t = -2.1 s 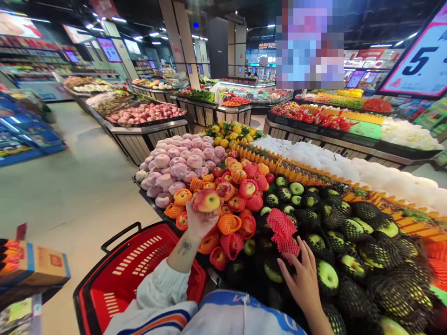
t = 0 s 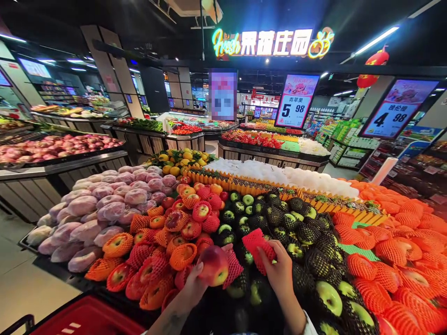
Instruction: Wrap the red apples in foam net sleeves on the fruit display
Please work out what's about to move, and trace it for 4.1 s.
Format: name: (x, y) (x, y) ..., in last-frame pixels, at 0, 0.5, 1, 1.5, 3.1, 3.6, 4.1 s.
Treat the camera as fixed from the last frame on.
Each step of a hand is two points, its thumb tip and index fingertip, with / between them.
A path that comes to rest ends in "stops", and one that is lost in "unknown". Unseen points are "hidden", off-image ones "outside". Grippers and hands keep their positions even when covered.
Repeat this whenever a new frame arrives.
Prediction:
large red apple: (212, 265) (221, 268) (230, 270) (237, 276) (247, 284) (236, 291) (239, 284)
pink foam net sleeve: (258, 248) (244, 290) (239, 309) (241, 306) (242, 281) (235, 292) (239, 286)
right hand: (260, 247)/(261, 249) (245, 270)/(247, 279) (247, 301)/(244, 286) (247, 293)/(246, 282) (256, 309)/(245, 264) outside/(236, 264) (228, 309)/(242, 262)

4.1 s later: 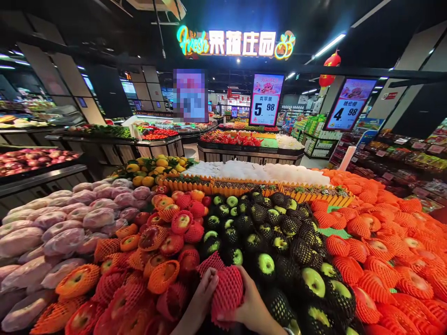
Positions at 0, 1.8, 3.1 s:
large red apple: (228, 292) (235, 303) (145, 258)
pink foam net sleeve: (228, 294) (226, 304) (143, 259)
right hand: (218, 322)/(229, 268) (248, 278)/(221, 274) (217, 282)/(221, 254)

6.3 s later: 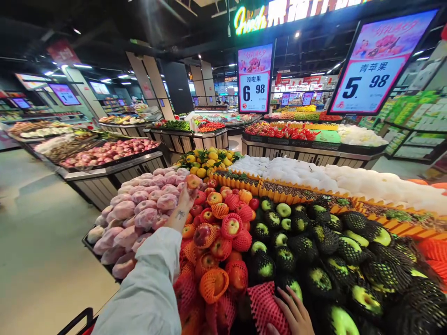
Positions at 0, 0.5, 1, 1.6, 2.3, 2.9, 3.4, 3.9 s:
red-yellow apple: (193, 182) (191, 232) outside outside outside outside outside outside
pink foam net sleeve: (267, 308) (302, 299) outside outside outside outside outside outside
left hand: (189, 179)/(193, 181) (183, 226)/(197, 225) outside/(283, 328) outside outside/(280, 323) outside/(273, 311) outside outside
right hand: (271, 318)/(272, 297) (309, 313)/(308, 300) outside outside outside outside outside outside

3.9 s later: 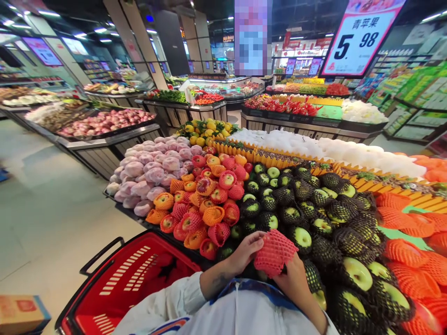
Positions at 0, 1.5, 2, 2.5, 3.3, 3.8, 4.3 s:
red-yellow apple: (269, 251) (260, 242) (244, 226) (182, 170) (191, 173) stops
pink foam net sleeve: (275, 253) (270, 244) (247, 227) (184, 170) (192, 174) (189, 176) (189, 176)
left hand: (265, 241)/(271, 239) (258, 257)/(265, 234) (240, 232)/(248, 219) (190, 174)/(174, 163) (201, 176)/(187, 170) (181, 177)/(170, 171) (132, 295)/(124, 292)
right hand: (266, 263)/(265, 254) (259, 253)/(260, 240) (265, 243)/(262, 234) (266, 234)/(261, 228) (267, 235)/(262, 230) (265, 240)/(262, 233) (259, 252)/(263, 231)

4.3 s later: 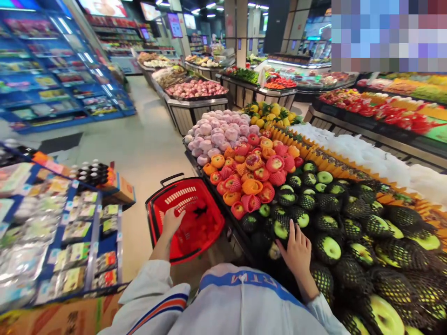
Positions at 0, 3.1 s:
left hand: (184, 210)/(180, 206) (265, 212)/(267, 211)
right hand: (280, 236)/(292, 221) (295, 255)/(298, 237)

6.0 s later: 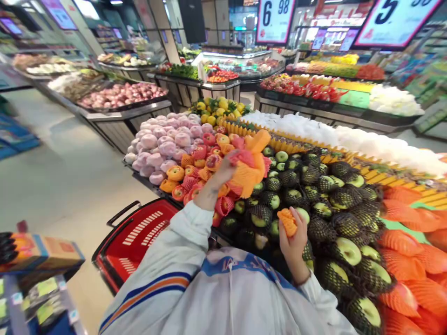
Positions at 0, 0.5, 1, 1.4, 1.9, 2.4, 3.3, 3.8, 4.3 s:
orange foam net sleeve: (288, 222) (306, 234) (295, 220) (294, 223) (287, 221) (286, 225) (272, 218) stops
orange foam net sleeve: (285, 217) (303, 229) (285, 218) (268, 201) (283, 190) stops
bunch of pink and orange foam nets: (248, 163) (288, 178) (283, 179) stops
left hand: (245, 161)/(243, 154) (288, 189)/(285, 163) (286, 224)/(289, 211) (267, 199)/(266, 201) (274, 216)/(282, 200) (277, 214)/(277, 219) (243, 165)/(234, 150) (207, 148)/(195, 141) (206, 165)/(201, 155)
right hand: (281, 222)/(289, 209) (299, 231)/(312, 221) (292, 220)/(297, 215) (288, 224)/(290, 221) (292, 227)/(295, 228) (288, 230)/(287, 228) (267, 223)/(264, 225) stops

